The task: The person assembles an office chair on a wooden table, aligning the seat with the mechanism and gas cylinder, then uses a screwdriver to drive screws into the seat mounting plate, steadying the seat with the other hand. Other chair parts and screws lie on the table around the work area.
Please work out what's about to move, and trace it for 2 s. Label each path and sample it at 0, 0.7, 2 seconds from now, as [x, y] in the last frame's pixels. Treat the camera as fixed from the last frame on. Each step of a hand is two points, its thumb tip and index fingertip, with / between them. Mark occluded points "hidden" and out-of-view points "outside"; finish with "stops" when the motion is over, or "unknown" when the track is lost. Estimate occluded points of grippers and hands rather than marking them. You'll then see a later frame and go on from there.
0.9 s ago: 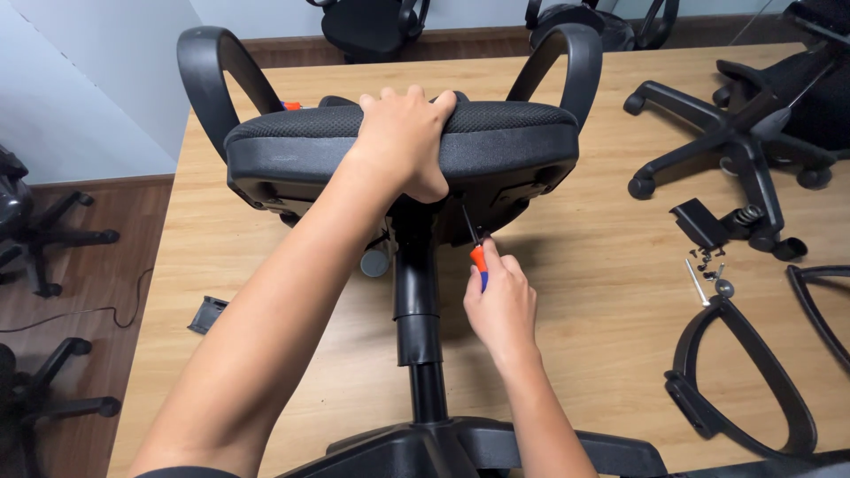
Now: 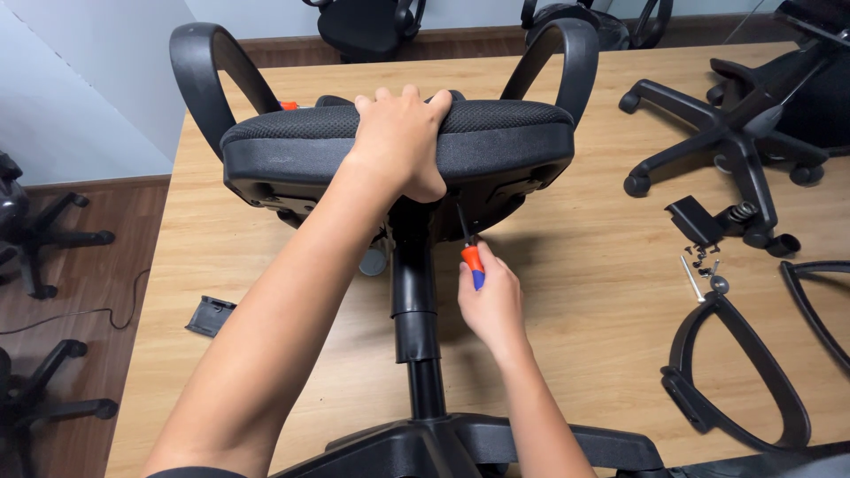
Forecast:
right hand: [465, 266]/[476, 239] [460, 262]/[465, 255] [468, 266]/[476, 253]

